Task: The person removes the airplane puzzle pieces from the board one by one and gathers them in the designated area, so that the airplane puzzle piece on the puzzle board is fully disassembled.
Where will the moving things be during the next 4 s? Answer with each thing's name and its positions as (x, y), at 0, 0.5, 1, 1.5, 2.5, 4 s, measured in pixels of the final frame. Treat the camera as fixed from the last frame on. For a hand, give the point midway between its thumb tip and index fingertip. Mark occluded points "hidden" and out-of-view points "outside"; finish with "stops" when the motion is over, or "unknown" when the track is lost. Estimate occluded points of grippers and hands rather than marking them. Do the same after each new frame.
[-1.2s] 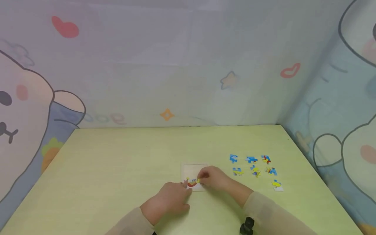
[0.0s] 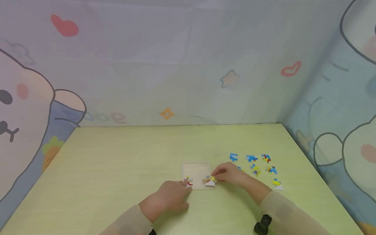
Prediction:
white, red and yellow puzzle piece: (210, 181) (220, 181) (232, 181) (241, 180) (259, 182) (260, 187)
right hand: (210, 173) (219, 173) (230, 173) (238, 172) (255, 175) (231, 168)

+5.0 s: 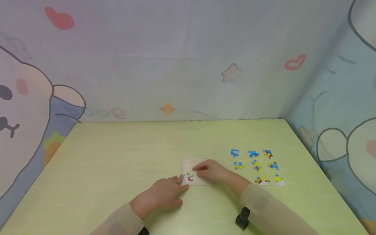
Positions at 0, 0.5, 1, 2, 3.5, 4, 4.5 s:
white corner puzzle piece with red curve: (189, 178) (189, 178) (189, 177) (210, 175) (242, 179) stops
right hand: (193, 168) (189, 171) (187, 169) (208, 167) (237, 170) (237, 171) (239, 163)

